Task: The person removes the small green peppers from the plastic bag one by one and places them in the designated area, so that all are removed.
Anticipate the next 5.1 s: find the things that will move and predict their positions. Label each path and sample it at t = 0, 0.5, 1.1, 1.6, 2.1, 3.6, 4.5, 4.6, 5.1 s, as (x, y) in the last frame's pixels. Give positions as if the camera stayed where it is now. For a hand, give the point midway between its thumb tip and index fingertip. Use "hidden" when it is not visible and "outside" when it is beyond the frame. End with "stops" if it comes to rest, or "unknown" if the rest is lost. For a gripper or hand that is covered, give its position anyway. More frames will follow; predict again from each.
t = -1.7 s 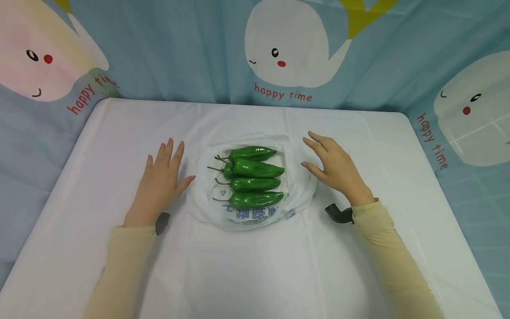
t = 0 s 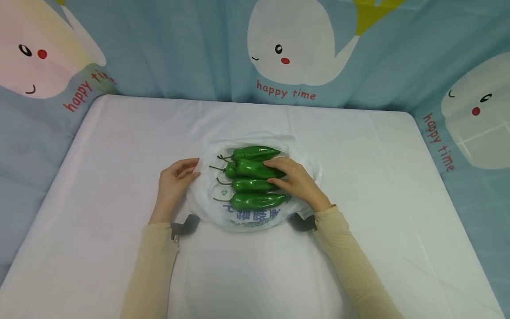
green pepper: (260, 169) (261, 166) (264, 161) (272, 153) (287, 143) (323, 134) (320, 136) (320, 136) (315, 133)
right hand: (261, 174) (263, 170) (267, 168) (275, 160) (290, 150) (325, 139) (323, 145) (324, 146) (318, 145)

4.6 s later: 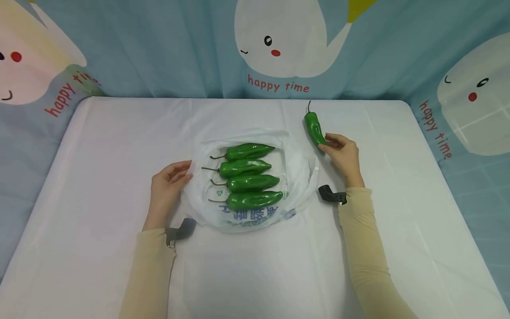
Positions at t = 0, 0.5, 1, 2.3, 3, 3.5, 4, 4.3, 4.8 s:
green pepper: (315, 130) (309, 128) (306, 127) stops
right hand: (319, 140) (313, 139) (311, 137) (302, 141) (274, 171) (259, 190) (253, 200) stops

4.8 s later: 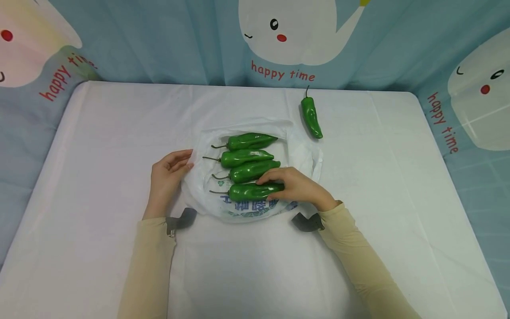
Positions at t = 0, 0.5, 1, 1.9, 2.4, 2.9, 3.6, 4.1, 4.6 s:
green pepper: (256, 191) (255, 192) (253, 191) (258, 181) (263, 173) (270, 162) (281, 150) (289, 141) (297, 135)
right hand: (258, 194) (257, 195) (255, 194) (263, 183) (268, 175) (276, 164) (286, 153) (295, 146) (303, 140)

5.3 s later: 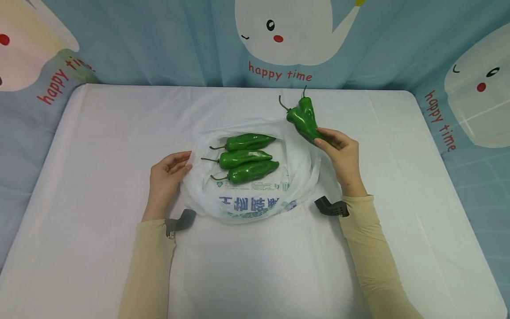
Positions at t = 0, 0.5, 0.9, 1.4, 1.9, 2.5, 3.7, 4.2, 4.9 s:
green pepper: (307, 128) (318, 122) (327, 120) (330, 117) (325, 117) (323, 117) (321, 114) stops
right hand: (313, 133) (324, 130) (332, 125) (333, 118) (327, 117) (327, 125) (325, 125) (329, 126) (321, 124)

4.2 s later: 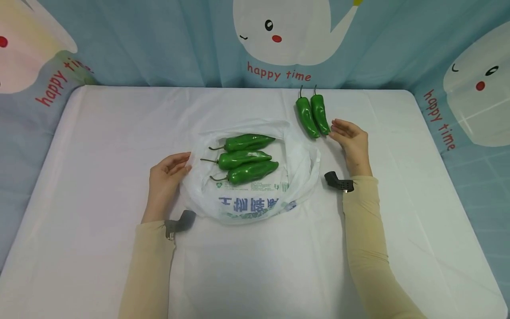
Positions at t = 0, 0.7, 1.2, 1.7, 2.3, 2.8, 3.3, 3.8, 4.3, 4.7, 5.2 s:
green pepper: (251, 172) (251, 172) (251, 172) (251, 172) (251, 172) (251, 172) (251, 174) (251, 178) (249, 181) (249, 182) (250, 177)
right hand: (328, 126) (320, 124) (291, 136) (274, 148) (262, 158) (261, 157) (259, 164) (256, 174) (255, 183) (255, 183) (257, 178)

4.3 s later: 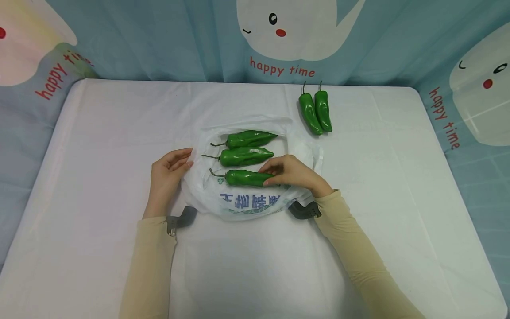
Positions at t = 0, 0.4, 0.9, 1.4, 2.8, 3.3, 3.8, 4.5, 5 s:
green pepper: (251, 178) (251, 179) (252, 175) (256, 166) (269, 140) (275, 132) (282, 127) (299, 120) (314, 116)
right hand: (257, 180) (257, 181) (259, 176) (262, 169) (277, 147) (285, 142) (291, 138) (305, 130) (318, 125)

